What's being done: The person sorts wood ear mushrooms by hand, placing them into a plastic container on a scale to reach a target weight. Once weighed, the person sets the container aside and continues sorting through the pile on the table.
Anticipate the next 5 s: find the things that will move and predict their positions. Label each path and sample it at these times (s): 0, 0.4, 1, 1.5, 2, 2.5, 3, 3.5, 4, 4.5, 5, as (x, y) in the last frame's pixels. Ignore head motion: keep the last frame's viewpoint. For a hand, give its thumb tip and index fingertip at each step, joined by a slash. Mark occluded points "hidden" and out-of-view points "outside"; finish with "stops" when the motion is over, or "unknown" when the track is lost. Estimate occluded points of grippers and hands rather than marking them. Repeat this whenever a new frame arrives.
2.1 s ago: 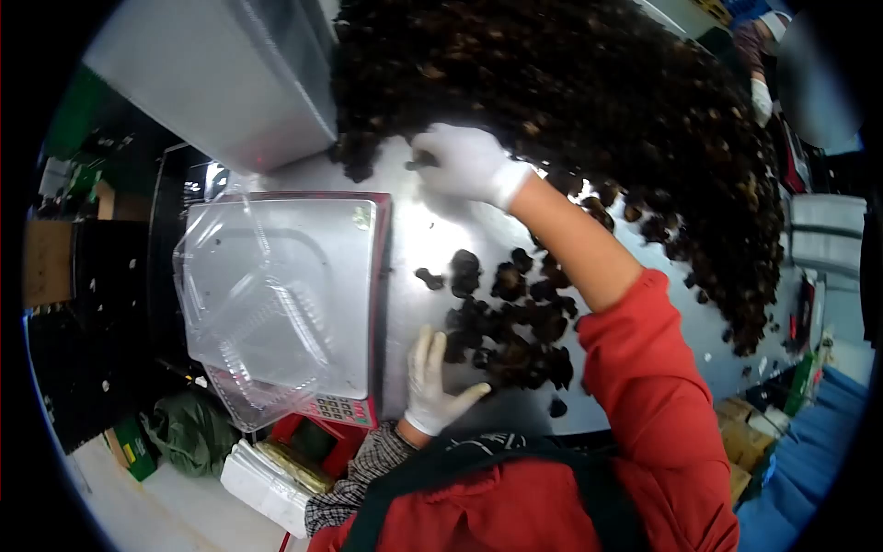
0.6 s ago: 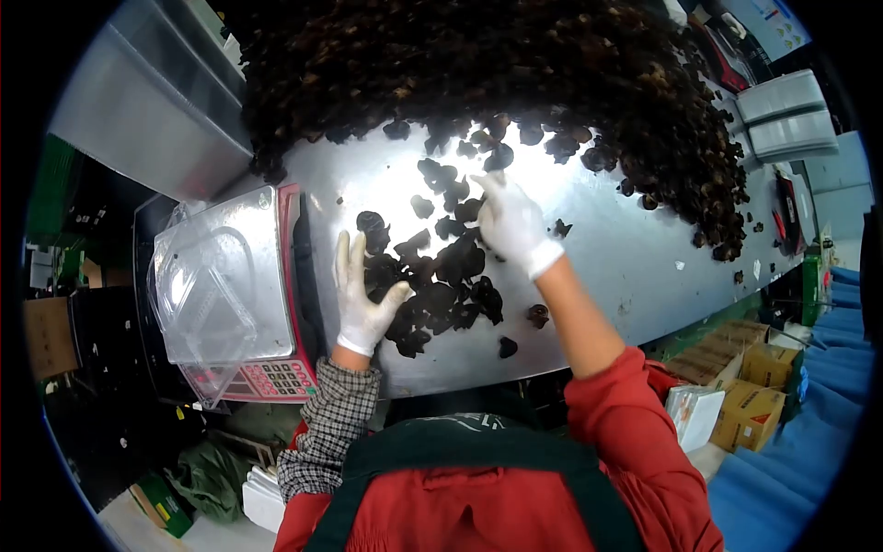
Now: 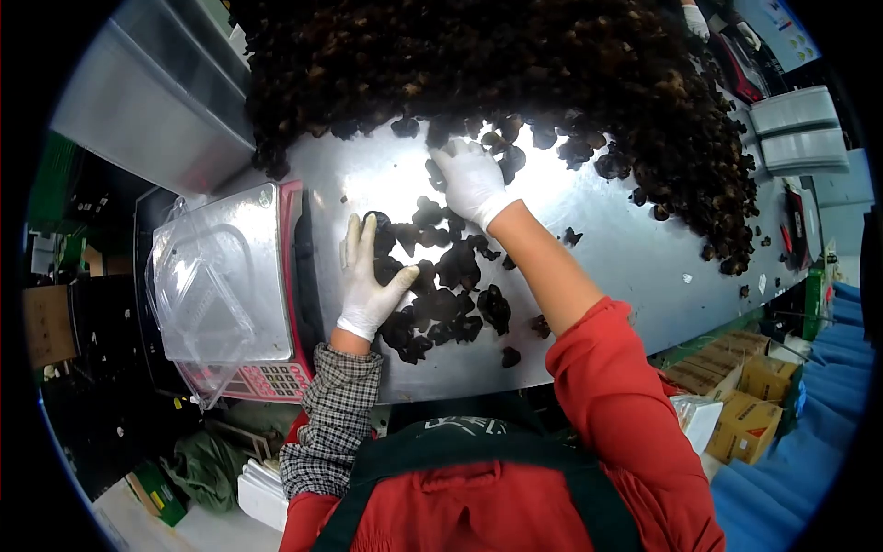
large handful of wood ear mushrooms: (439, 287) (439, 287) (439, 287) (439, 287) (428, 295) (422, 285) (237, 268) (207, 325) stops
round wood ear mushroom: hidden hidden (496, 224) (526, 263) (547, 258) stops
dark wood ear mushroom: hidden hidden hidden hidden hidden hidden (383, 324) (383, 324) (383, 324) (382, 329) (374, 292)
left hand: (418, 270)/(369, 218) (417, 271)/(368, 213) (422, 297)/(391, 232) (408, 337)/(365, 269) (411, 367)/(365, 273) (418, 321)/(417, 264) (231, 317)/(205, 265) (212, 364)/(153, 312) (207, 386)/(149, 315) (130, 386)/(117, 372) (143, 385)/(132, 377)
right hand: (451, 176)/(440, 161) (471, 226)/(452, 220) (520, 227)/(503, 211) (527, 272)/(520, 259) (465, 339)/(483, 278) (445, 318)/(425, 269) (247, 311)/(199, 248) (210, 351)/(163, 297) (228, 294)/(208, 234) (375, 350)/(362, 319) (358, 300)/(354, 285)

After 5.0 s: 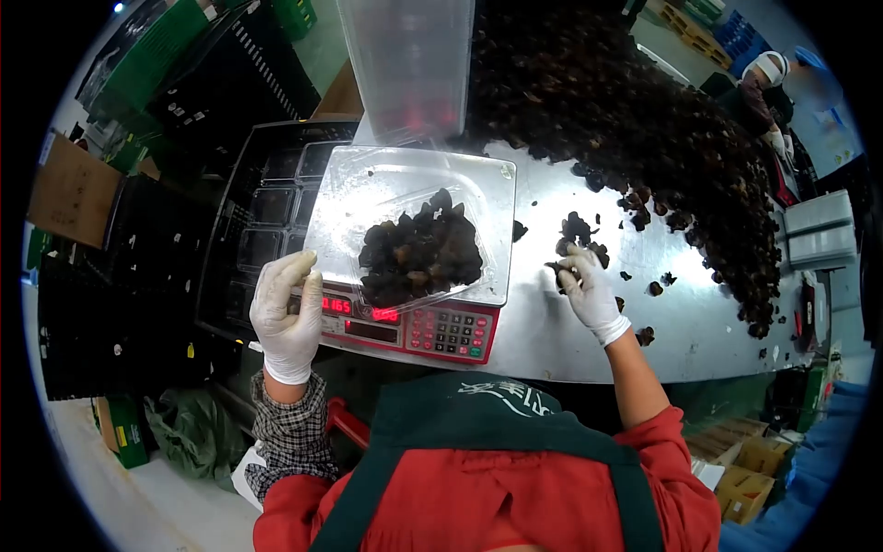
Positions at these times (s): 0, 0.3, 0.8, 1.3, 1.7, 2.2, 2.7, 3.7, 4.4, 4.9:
clear plastic clamshell container: (414, 232) (414, 232) (412, 230) (421, 231) (419, 252) (431, 248) (222, 204) hidden hidden hidden
large handful of wood ear mushrooms: (419, 253) (419, 253) (419, 253) (419, 253) (419, 253) (423, 251) (219, 208) hidden hidden hidden
brown wood ear mushroom: (644, 335) (644, 335) (644, 335) (644, 335) (644, 335) (644, 335) (644, 335) (644, 335) (644, 335) (665, 306)
dark wood ear mushroom: (564, 275) (447, 215) hidden hidden hidden hidden hidden hidden hidden hidden
left hand: (317, 275)/(312, 257) (344, 290)/(340, 273) (405, 318)/(403, 293) (460, 324)/(460, 279) (366, 315)/(343, 292) (370, 308)/(366, 298) (206, 246)/(216, 226) outside outside (371, 293)/(365, 289)
right hand: (564, 274)/(566, 262) (444, 233)/(436, 212) (466, 202)/(442, 194) (499, 94)/(448, 114) (468, 276)/(458, 226) (492, 279)/(492, 264) (330, 252)/(349, 171) (651, 355)/(664, 342) (655, 350)/(668, 338) (668, 305)/(671, 299)

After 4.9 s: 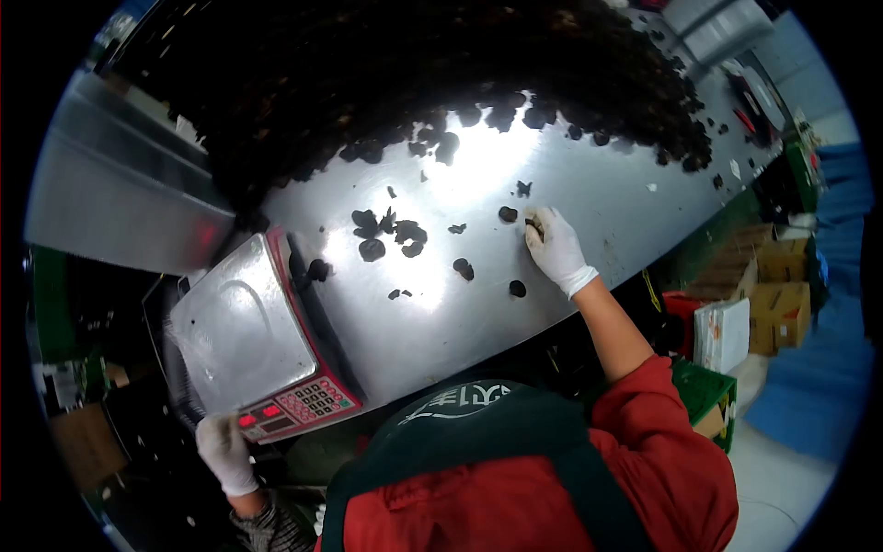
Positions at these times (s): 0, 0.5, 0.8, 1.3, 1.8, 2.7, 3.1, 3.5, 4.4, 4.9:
clear plastic clamshell container: (200, 356) (226, 358) stops
small handful of wood ear mushrooms: (388, 233) (388, 233) (414, 241) (343, 271) (372, 271) (233, 383) (240, 369) stops
brown wood ear mushroom: (533, 225) (597, 257) hidden hidden hidden hidden hidden hidden hidden hidden
round wood ear mushroom: (508, 214) (508, 214) (508, 214) (500, 209) (491, 259) hidden hidden hidden hidden hidden
dark wood ear mushroom: (319, 270) (319, 270) (319, 270) (319, 270) (319, 270) (319, 270) (279, 257) hidden hidden hidden
left hand: (235, 419)/(227, 422) (408, 240)/(366, 203) (429, 249)/(419, 229) (354, 267)/(347, 259) (369, 271)/(367, 257) (231, 383)/(207, 372) (205, 424)/(192, 408) (294, 404)/(273, 382) (463, 209)/(435, 172) (491, 238)/(474, 196)
right hand: (529, 228)/(528, 218) (596, 251)/(588, 244) (567, 295)/(565, 264) (512, 213)/(509, 204) (491, 264)/(485, 255) (237, 359)/(221, 339) (278, 274)/(272, 264) (275, 315)/(253, 283) (465, 169)/(454, 143) (518, 192)/(503, 170)

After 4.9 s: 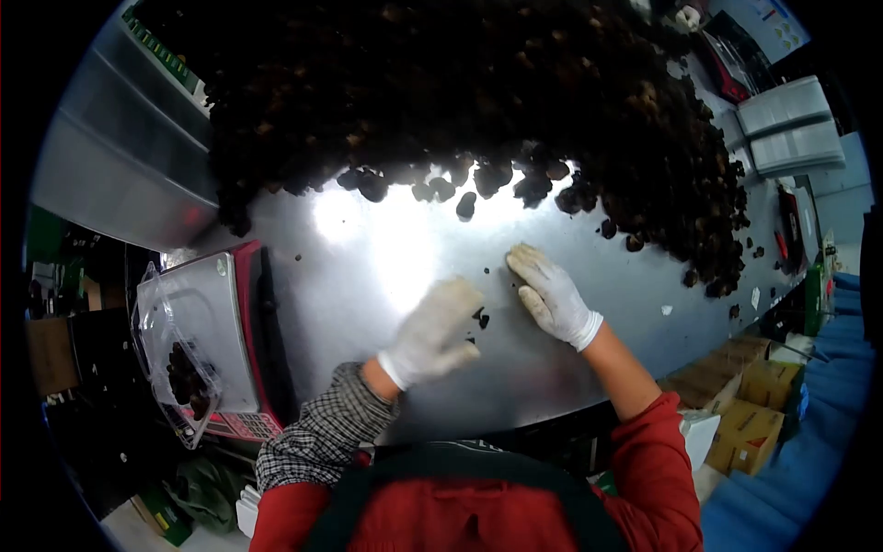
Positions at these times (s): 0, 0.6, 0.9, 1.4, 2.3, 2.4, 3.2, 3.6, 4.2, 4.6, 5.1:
left hand: (471, 339)/(469, 285) (383, 323)/(369, 275) (375, 319)/(353, 278) (373, 313)/(353, 278) (567, 389)/(593, 343) (513, 314)/(504, 260) (508, 273)/(493, 218) (403, 138)/(385, 97) (427, 236)/(414, 203) (387, 217)/(376, 195) (425, 122)/(406, 88)
right hand: (520, 293)/(512, 261) (443, 397)/(454, 354) (534, 391)/(578, 367) (568, 390)/(605, 379) (618, 389)/(654, 375) (532, 369)/(572, 333) (588, 315)/(615, 287) (542, 239)/(547, 203) (483, 207)/(469, 189) (474, 69)/(469, 51) (681, 412)/(681, 396)

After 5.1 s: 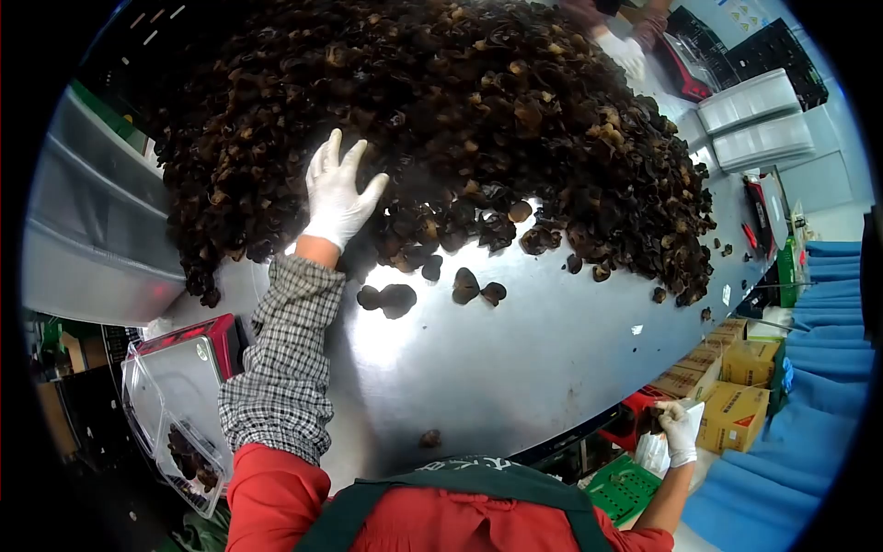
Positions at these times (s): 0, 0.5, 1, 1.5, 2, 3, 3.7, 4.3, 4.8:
left hand: (381, 180)/(359, 144) (386, 328)/(373, 302) (368, 201)/(334, 154) (374, 270)/(352, 227) (391, 374)/(372, 333) (358, 436)/(332, 410) (322, 290)/(315, 285) (389, 387)/(384, 360) (355, 445)/(339, 421)
right hand: (660, 421)/(658, 405) (638, 335)/(624, 318) (419, 174)/(389, 147) (427, 223)/(419, 188) (475, 340)/(466, 316) (402, 247)/(412, 238) (616, 418)/(624, 397) (529, 398)/(531, 373) (484, 356)/(470, 330)

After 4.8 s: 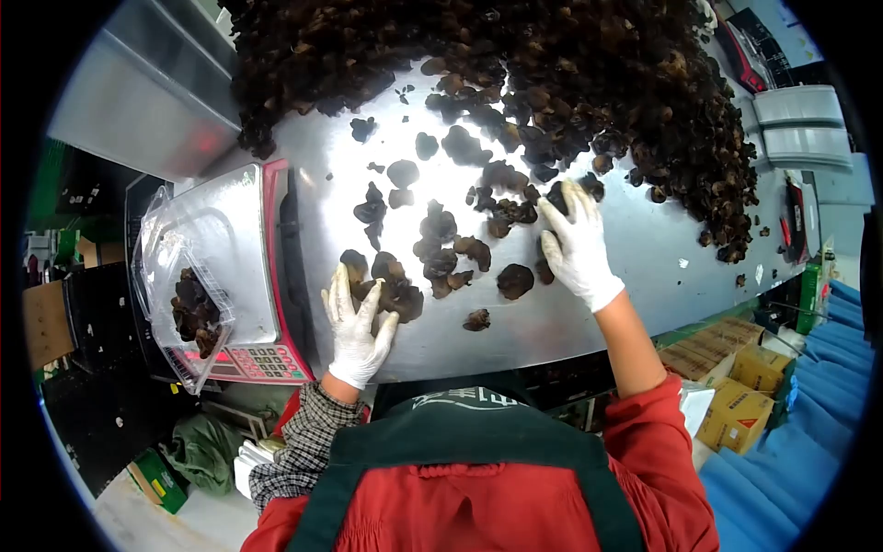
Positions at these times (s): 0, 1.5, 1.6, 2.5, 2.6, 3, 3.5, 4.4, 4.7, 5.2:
left hand: (392, 318)/(383, 282) (358, 254)/(335, 227) (358, 256)/(337, 229) (458, 228)/(454, 219) (466, 214)/(462, 204) (486, 216)/(485, 212) (520, 189)/(515, 136) (485, 193)/(460, 140) (399, 207)/(381, 169) (385, 229)/(361, 196)
right hand: (551, 231)/(544, 197) (377, 165)/(375, 162) (378, 164)/(378, 162) (552, 256)/(551, 247) (557, 252)/(557, 242) (572, 256)/(574, 246) (601, 240)/(620, 208) (539, 124)/(535, 108) (554, 133)/(554, 133) (598, 150)/(596, 145)

